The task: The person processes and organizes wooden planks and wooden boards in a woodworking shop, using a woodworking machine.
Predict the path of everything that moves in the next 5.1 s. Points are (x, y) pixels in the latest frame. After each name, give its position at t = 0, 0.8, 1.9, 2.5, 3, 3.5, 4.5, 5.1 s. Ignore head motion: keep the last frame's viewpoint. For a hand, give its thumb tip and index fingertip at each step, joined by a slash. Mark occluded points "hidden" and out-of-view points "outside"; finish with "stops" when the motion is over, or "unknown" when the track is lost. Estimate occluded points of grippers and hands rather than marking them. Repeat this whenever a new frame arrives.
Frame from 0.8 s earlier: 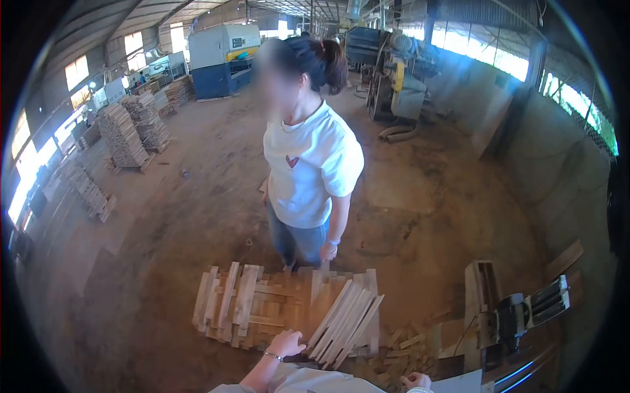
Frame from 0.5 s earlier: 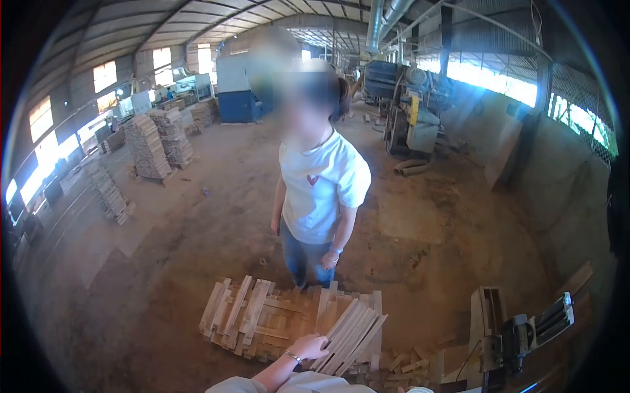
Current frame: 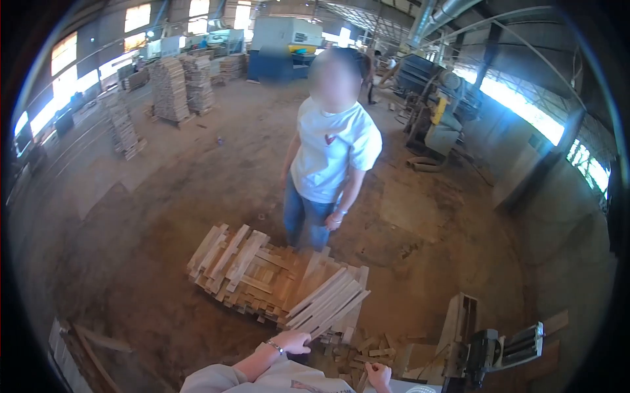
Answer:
bundle of wooden slats: (320, 299) (320, 299) (320, 299) (323, 301) (320, 295) (318, 294) (312, 284) (397, 369)
left hand: (309, 351)/(306, 344) (311, 310)/(307, 299) (336, 299)/(332, 284) (336, 302)/(330, 280) (336, 299)/(333, 274) (336, 298)/(334, 273) (326, 299)/(329, 271) (406, 366)/(431, 376)
right hand: (364, 367)/(370, 370) (369, 367)/(373, 369) (376, 361)/(380, 361) (376, 360)/(379, 359) (383, 362)/(385, 364) (383, 360)/(385, 362) (384, 359)/(385, 362) (407, 373)/(412, 377)

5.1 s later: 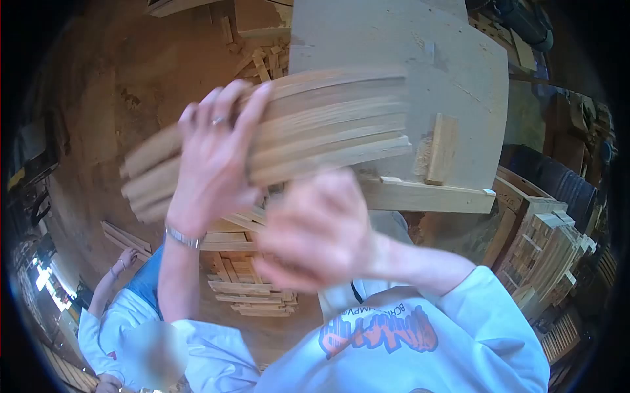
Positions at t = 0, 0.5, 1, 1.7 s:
bundle of wooden slats: (273, 132) (328, 127) (315, 143) (314, 146)
left hand: (253, 172)/(264, 85) (273, 166)/(253, 76) (242, 165)/(244, 151) (264, 165)/(268, 150)
right hand: (266, 258)/(273, 234) (309, 135)/(340, 79) (306, 149)/(336, 99) (305, 166)/(332, 98)

